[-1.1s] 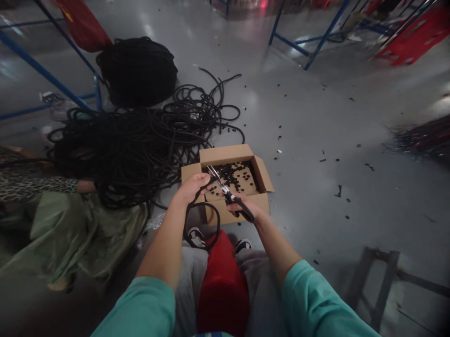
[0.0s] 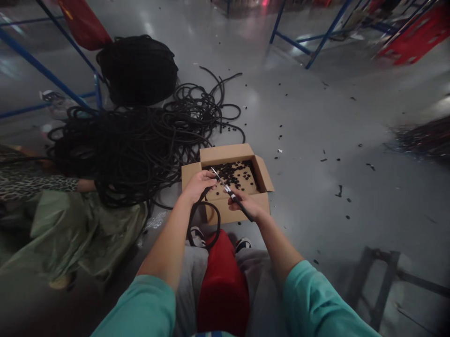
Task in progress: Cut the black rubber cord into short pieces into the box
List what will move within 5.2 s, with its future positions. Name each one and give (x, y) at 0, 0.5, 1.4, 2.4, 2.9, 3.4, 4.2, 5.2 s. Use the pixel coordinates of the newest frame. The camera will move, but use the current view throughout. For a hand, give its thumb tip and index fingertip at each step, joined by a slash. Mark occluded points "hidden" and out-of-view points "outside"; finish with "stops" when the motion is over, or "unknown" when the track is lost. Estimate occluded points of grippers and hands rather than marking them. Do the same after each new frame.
black rubber cord: (203, 194) (204, 193) (205, 202) (205, 202) (203, 211) stops
left hand: (219, 181)/(214, 177) (219, 180)/(214, 178) (217, 185)/(215, 183) (215, 182)/(213, 188) (217, 180)/(211, 188) (219, 183)/(219, 181) (213, 178)/(214, 178) (217, 178)/(215, 185)

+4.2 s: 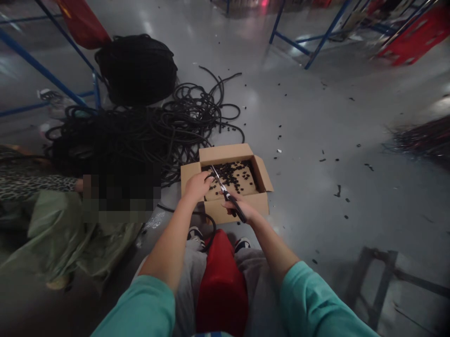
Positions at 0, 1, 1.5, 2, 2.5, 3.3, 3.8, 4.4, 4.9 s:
black rubber cord: (200, 213) (200, 212) (200, 213) (199, 212) (194, 203) (198, 211) stops
left hand: (212, 178)/(213, 179) (216, 179)/(213, 185) (217, 181)/(217, 187) (215, 181)/(215, 178) (216, 181)/(213, 179) (217, 184)/(213, 182) (217, 184)/(213, 180) (218, 188)/(214, 186) (213, 182)/(214, 184)

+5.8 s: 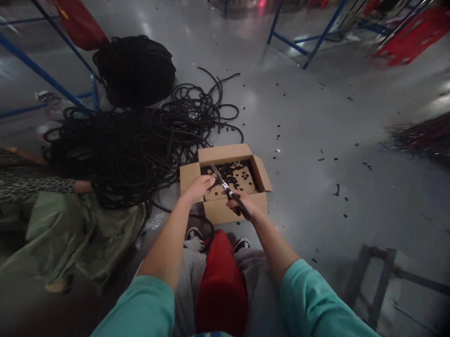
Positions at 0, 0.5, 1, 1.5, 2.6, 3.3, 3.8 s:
black rubber cord: (198, 216) (198, 197) (197, 201) (195, 203) (195, 217) stops
left hand: (218, 179)/(213, 187) (212, 178)/(212, 175) (217, 181)/(212, 180) (217, 184)/(214, 182) (216, 186)/(214, 187) stops

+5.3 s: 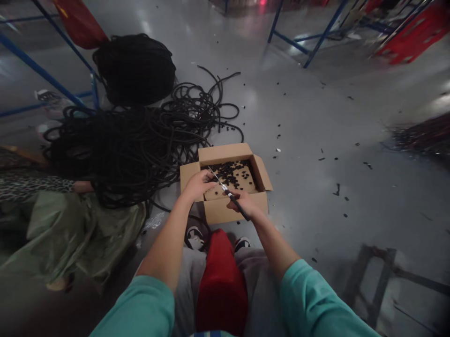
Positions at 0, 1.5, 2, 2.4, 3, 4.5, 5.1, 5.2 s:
black rubber cord: (195, 218) (203, 195) (200, 193) (197, 195) (192, 205) (194, 220) stops
left hand: (217, 185)/(213, 181) (219, 184)/(213, 191) (215, 179)/(210, 187) (212, 177)/(212, 174) (215, 180)/(210, 178) (217, 183)/(212, 182) stops

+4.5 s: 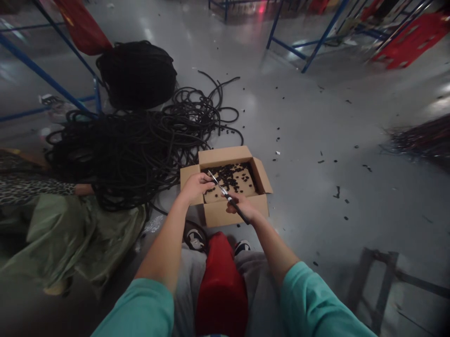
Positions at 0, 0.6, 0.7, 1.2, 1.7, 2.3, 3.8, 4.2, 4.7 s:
black rubber cord: (194, 223) (192, 223) (191, 223) (193, 224) (194, 223) (194, 223) (204, 192) stops
left hand: (217, 186)/(212, 184) (215, 188)/(211, 186) (214, 187)/(211, 185) (216, 187)/(215, 187) (213, 185)/(215, 184) (215, 183)/(209, 190) (214, 174)/(212, 183) stops

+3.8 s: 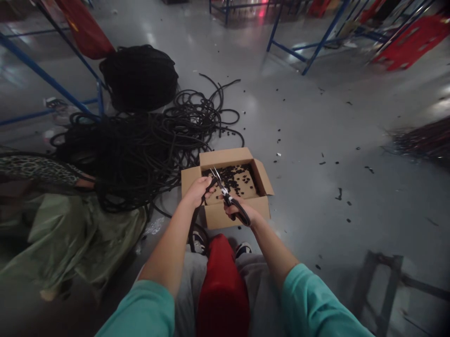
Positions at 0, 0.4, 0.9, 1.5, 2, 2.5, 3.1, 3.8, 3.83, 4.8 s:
black rubber cord: (205, 194) (205, 194) (206, 195) (205, 197) (200, 203) (191, 220) (196, 231) stops
left hand: (215, 175)/(213, 184) (216, 175)/(214, 183) (217, 177)/(215, 185) (214, 181)/(214, 180) (219, 184)/(213, 184) (216, 186)/(213, 185) (217, 183)/(217, 183) (215, 185)/(213, 184) stops

